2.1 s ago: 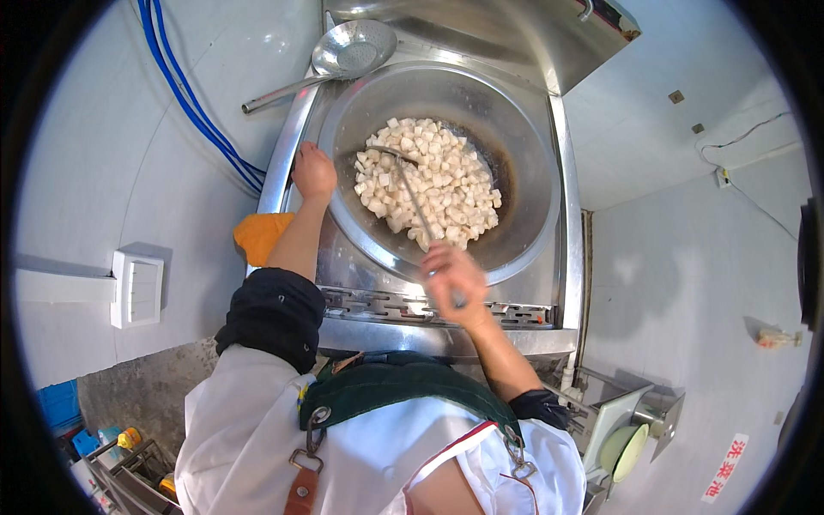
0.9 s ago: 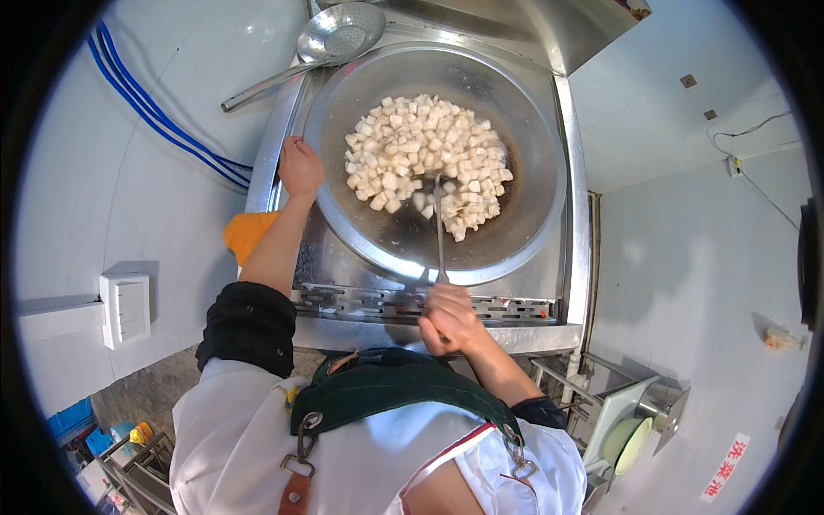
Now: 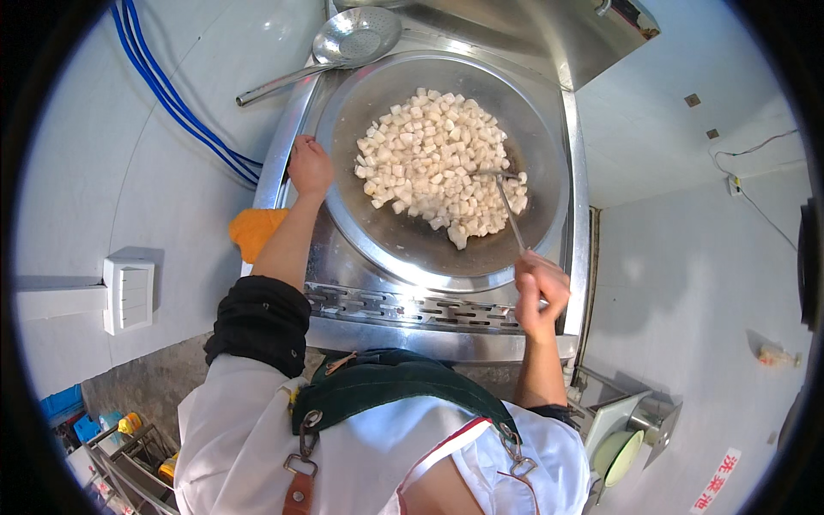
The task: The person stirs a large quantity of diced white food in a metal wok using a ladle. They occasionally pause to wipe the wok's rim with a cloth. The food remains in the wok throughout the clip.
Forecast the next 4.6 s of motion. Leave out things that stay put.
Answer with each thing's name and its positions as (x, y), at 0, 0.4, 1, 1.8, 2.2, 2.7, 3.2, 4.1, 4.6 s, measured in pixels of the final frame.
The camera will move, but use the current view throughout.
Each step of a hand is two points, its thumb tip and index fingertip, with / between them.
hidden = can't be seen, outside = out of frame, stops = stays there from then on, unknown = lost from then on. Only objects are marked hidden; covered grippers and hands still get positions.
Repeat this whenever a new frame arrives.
long-handled metal ladle: (510, 215) (530, 263) (470, 243) (516, 229) (544, 265) (433, 218) (474, 176) (532, 146) (522, 214)
pile of diced white food: (436, 164) (443, 179) (440, 161) (443, 160) (448, 174) (444, 159) (446, 162) (437, 173) (429, 192)
right hand: (524, 273)/(532, 289) (642, 344)/(618, 363) (514, 307)/(519, 327) (531, 300)/(532, 308) (688, 369)/(657, 389) (442, 279)/(449, 294) (564, 214)/(550, 232) (607, 147)/(601, 162) (643, 256)/(636, 282)

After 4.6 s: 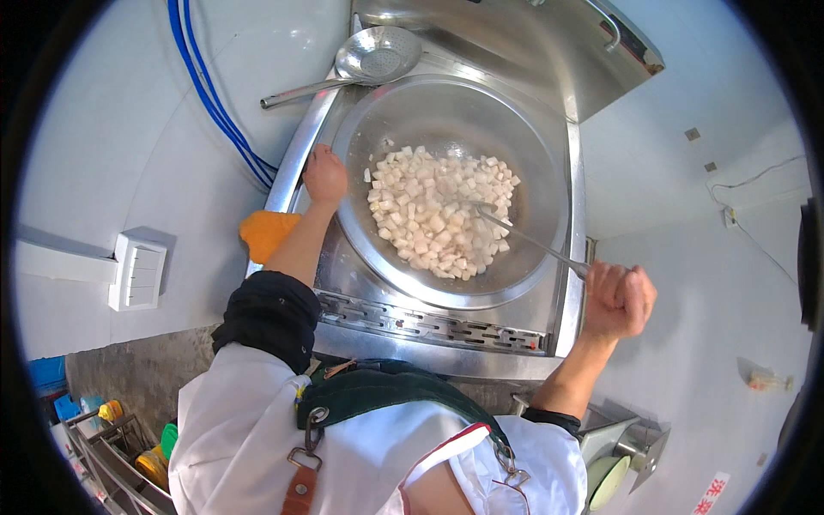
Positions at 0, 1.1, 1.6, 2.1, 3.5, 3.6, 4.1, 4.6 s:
long-handled metal ladle: (524, 236) (465, 218) (515, 259) (568, 209) (504, 172) (487, 178) (526, 249) (469, 277)
pile of diced white food: (439, 210) (453, 175) (451, 186) (441, 189) (433, 201) (432, 202) (433, 207) (446, 199)
right hand: (634, 278)/(627, 302) (446, 291)/(459, 297) (545, 329)/(537, 341) (658, 251)/(637, 265) (578, 207)/(567, 220) (574, 211)/(564, 229) (669, 321)/(645, 340) (530, 354)/(525, 365)

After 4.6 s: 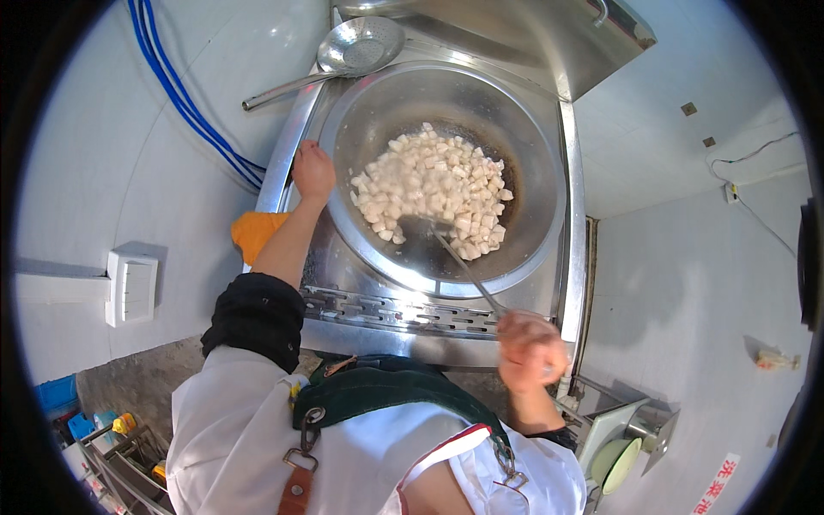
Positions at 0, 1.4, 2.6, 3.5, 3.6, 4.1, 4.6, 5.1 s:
long-handled metal ladle: (463, 267) (443, 188) (459, 199) (565, 172) (561, 168) (512, 196) (531, 155) (471, 193)
pile of diced white food: (434, 187) (436, 185) (440, 162) (436, 179) (436, 178) (428, 188) (433, 191) (434, 198)
right hand: (531, 344)/(527, 355) (577, 240)/(559, 262) (447, 267)/(456, 275) (646, 225)/(632, 237) (637, 214)/(624, 227) (621, 215)/(616, 237) (616, 196)/(608, 210) (599, 212)/(595, 234)

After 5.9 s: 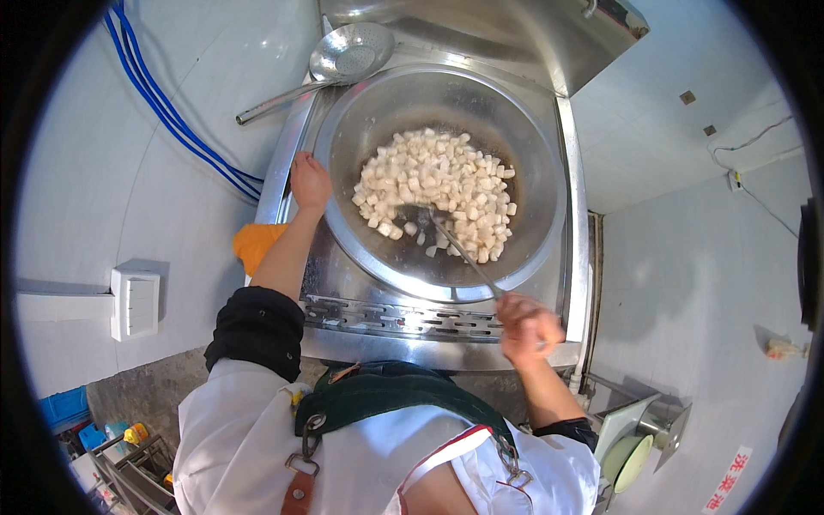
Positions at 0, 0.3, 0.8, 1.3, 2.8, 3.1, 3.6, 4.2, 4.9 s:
long-handled metal ladle: (461, 251) (458, 207) (518, 249) (534, 298) (520, 169) (521, 199) (513, 157) (537, 174) (465, 185)
pile of diced white food: (435, 188) (443, 164) (444, 179) (442, 182) (430, 165) (427, 175) (430, 181) (428, 197) (429, 194)
right hand: (523, 319)/(521, 331) (446, 285)/(459, 289) (529, 332)/(541, 344) (654, 365)/(636, 381) (601, 188)/(591, 204) (627, 227)/(619, 252) (599, 175)/(592, 191) (667, 208)/(653, 228) (594, 192)/(591, 211)

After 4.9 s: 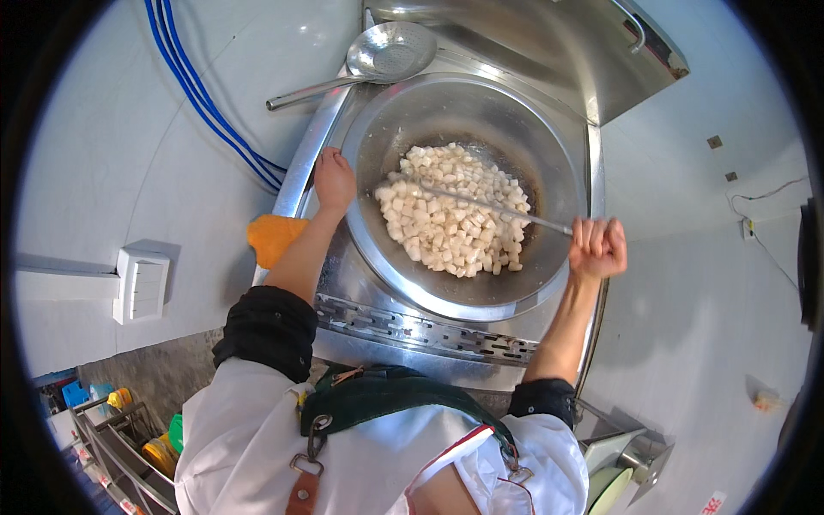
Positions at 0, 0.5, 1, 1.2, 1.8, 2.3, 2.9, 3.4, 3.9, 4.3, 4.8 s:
long-handled metal ladle: (492, 206) (571, 332) (469, 233) (474, 223) (566, 266) (532, 197) (569, 285) (481, 283) (477, 222) (528, 285) (582, 208)
pile of diced white food: (455, 210) (469, 230) (467, 183) (469, 179) (464, 202) (461, 200) (456, 223) (466, 206) (470, 180) (466, 201) (463, 198)
right hand: (617, 232)/(611, 249) (694, 413)/(679, 422) (454, 300)/(464, 312) (456, 297)/(467, 307) (672, 324)/(648, 341) (602, 238)/(594, 252) (682, 394)/(662, 402) (510, 358)/(513, 373) (455, 284)/(466, 298) (600, 337)/(590, 356) (642, 264)/(624, 276)

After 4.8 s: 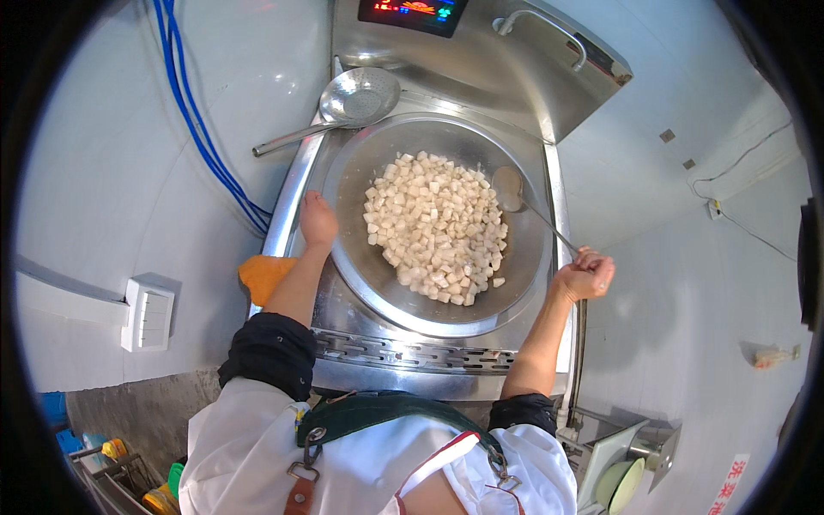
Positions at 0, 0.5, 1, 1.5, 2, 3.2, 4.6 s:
long-handled metal ladle: (543, 220) (507, 252) (523, 207) (478, 234) (542, 323) (526, 302) (540, 227)
pile of diced white food: (435, 227) (432, 233) (433, 235) (435, 243) (439, 246) (436, 230) (430, 238)
right hand: (607, 259)/(592, 273) (596, 278)/(590, 295) (599, 243)/(589, 254) (575, 256)/(573, 272) (676, 367)/(661, 383) (628, 340)/(613, 361) (618, 270)/(606, 284)

